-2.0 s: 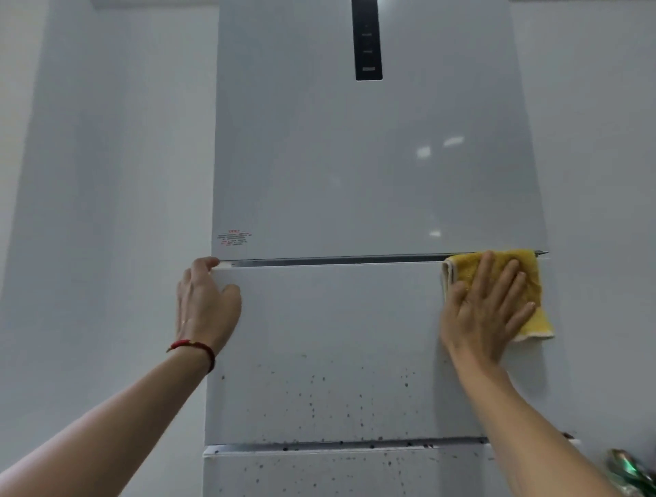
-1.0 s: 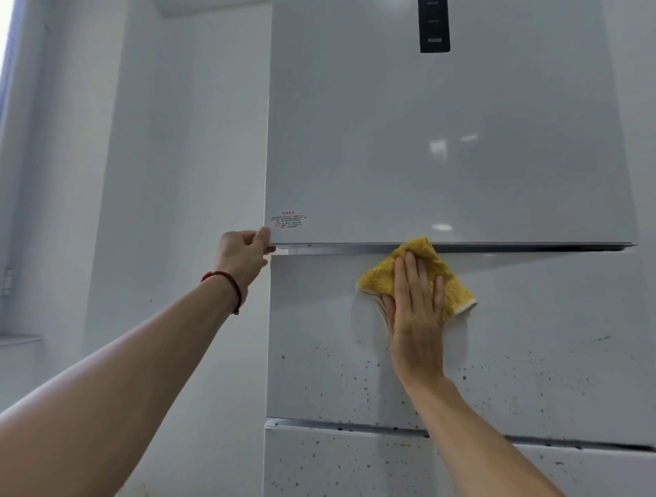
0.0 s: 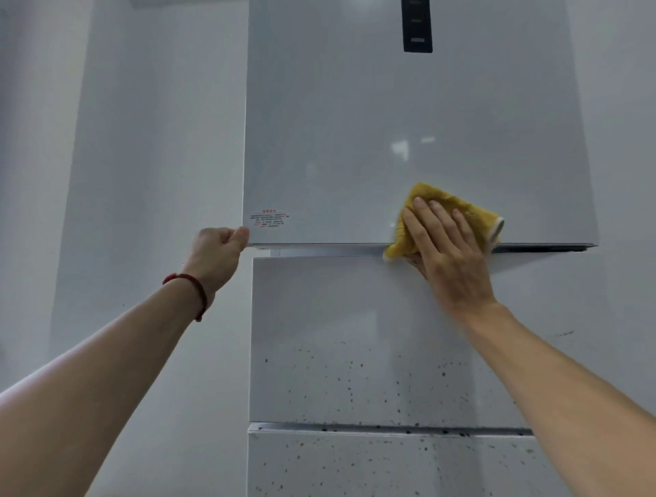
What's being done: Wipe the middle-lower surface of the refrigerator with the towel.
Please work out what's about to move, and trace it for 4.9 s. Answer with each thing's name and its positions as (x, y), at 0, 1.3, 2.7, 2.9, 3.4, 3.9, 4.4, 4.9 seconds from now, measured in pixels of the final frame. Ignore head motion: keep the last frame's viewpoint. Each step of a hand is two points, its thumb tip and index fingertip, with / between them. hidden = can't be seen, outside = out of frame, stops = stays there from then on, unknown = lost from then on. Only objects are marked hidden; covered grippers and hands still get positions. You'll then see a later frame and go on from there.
yellow towel: (444, 224) (487, 278) (334, 322) (462, 331) (273, 378) (402, 385) (561, 386) (386, 363)
refrigerator door with black control panel: (415, 102) (416, 109) (420, 208) stops
left hand: (243, 224)/(247, 239) (256, 234)/(267, 251) (249, 321)/(237, 302) (237, 332)/(232, 314) (235, 366)/(222, 335) (290, 398)/(280, 352) (332, 405)/(343, 367) (244, 434)/(230, 401)
right hand: (409, 240)/(416, 205) (439, 277)/(475, 247) (315, 348)/(313, 303) (429, 341)/(457, 304) (268, 416)/(249, 371) (368, 413)/(374, 367) (524, 408)/(542, 358) (341, 372)/(375, 336)

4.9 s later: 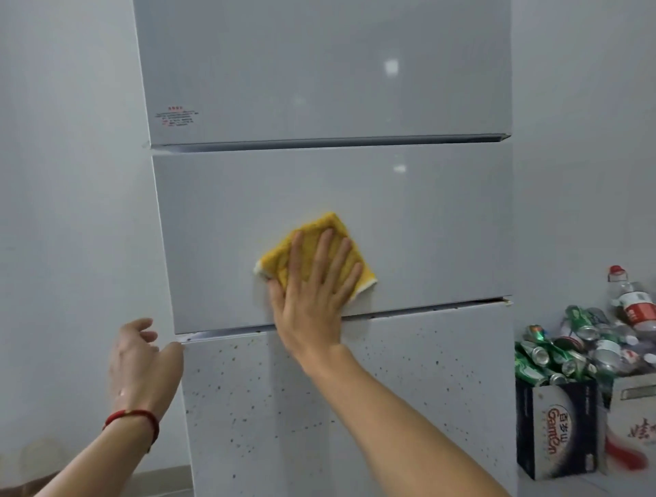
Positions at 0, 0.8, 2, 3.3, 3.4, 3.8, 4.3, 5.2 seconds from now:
yellow towel: (317, 261) (270, 278) (478, 304) (405, 277) (359, 283) (261, 291) (238, 275) (444, 287)
large plain freezer door: (351, 420) (351, 420) (336, 474) (360, 427) (360, 422) stops
left hand: (170, 346)/(151, 318) (162, 337)/(182, 362) (140, 368)/(165, 363) (167, 335)/(184, 342) (168, 335)/(187, 340) (179, 318)/(163, 293) (166, 317)/(149, 282) (223, 413)/(226, 377)
right hand: (272, 275)/(304, 236) (273, 296)/(245, 281) (483, 306)/(483, 311) (403, 279)/(409, 266) (323, 296)/(338, 263) (254, 320)/(232, 288) (200, 313)/(197, 254) (414, 301)/(425, 269)

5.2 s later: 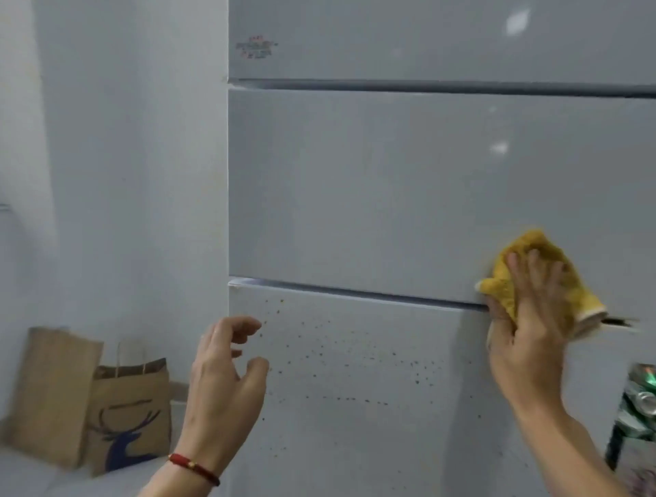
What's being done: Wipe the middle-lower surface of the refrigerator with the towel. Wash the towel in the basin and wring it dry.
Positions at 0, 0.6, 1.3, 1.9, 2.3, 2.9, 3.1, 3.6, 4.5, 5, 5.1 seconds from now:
yellow towel: (540, 287) outside hidden hidden hidden hidden hidden hidden hidden hidden hidden
left hand: (258, 360)/(265, 325) outside unknown
right hand: (493, 296)/(517, 260) outside unknown

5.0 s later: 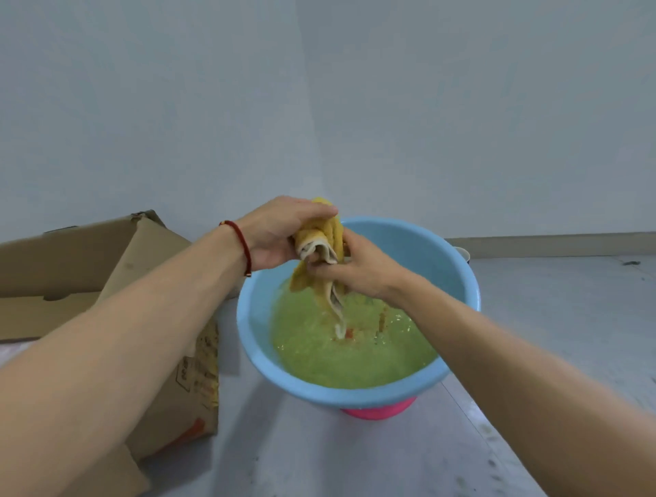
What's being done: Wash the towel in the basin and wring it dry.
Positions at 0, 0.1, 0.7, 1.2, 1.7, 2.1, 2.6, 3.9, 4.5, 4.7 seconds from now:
yellow towel: (321, 251) (323, 258) (361, 271) (339, 302) (349, 292) (336, 301) (344, 292) (500, 262) outside outside
left hand: (336, 214)/(339, 225) (310, 240)/(314, 240) (345, 277)/(346, 274) (330, 305)/(332, 297) (321, 285)/(336, 280) (323, 295)/(324, 294) (332, 305)/(333, 297) (503, 280)/(499, 272) outside outside
right hand: (309, 270)/(313, 246) (319, 265)/(327, 259) (378, 235)/(362, 268) (340, 328)/(348, 318) (348, 268)/(345, 288) (336, 330)/(348, 327) (345, 311)/(346, 308) (497, 300)/(515, 267) outside outside

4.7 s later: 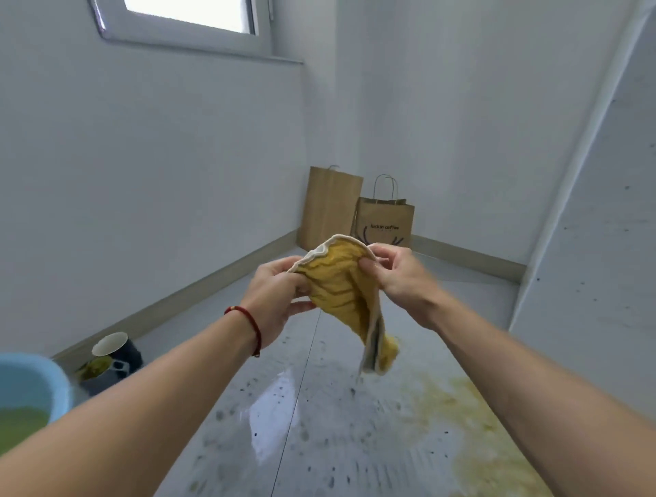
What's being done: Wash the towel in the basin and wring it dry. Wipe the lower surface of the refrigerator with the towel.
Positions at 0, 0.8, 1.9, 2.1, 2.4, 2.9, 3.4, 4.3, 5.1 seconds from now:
yellow towel: (343, 287) (525, 300) outside outside outside outside outside outside outside
left hand: (304, 291)/(323, 269) (537, 277)/(519, 259) outside (622, 66)/(621, 52) (592, 39)/(593, 36) outside outside outside (561, 164)/(556, 148)
right hand: (361, 255)/(350, 261) (541, 277)/(541, 246) outside outside (617, 88)/(654, 13) outside outside outside outside

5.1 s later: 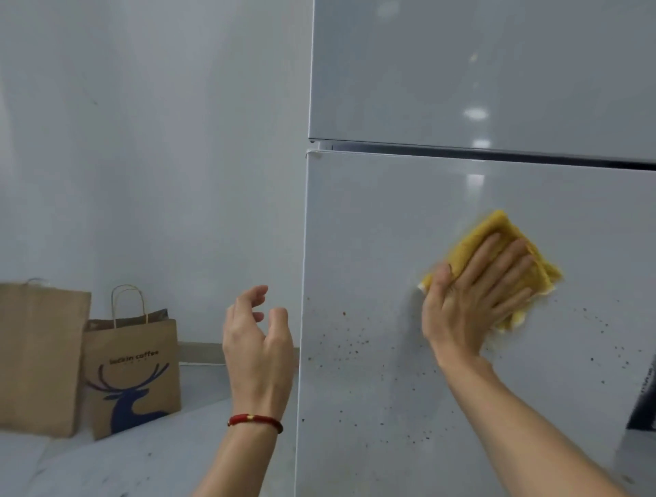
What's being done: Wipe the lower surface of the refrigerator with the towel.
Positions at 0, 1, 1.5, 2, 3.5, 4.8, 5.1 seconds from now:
yellow towel: (492, 272) (578, 314) (645, 332) (328, 242) (455, 365) (391, 244) (341, 317)
left hand: (274, 305)/(268, 284) (439, 367)/(445, 306) (429, 360)/(436, 302) (322, 337)/(309, 298) (385, 413)/(402, 353) (358, 321)/(356, 288) (299, 325)/(292, 305)
right hand: (451, 260)/(501, 240) (523, 308)/(569, 287) (614, 321)/outside (295, 282)/(299, 236) (416, 386)/(432, 349) (352, 281)/(368, 236) (357, 352)/(341, 313)

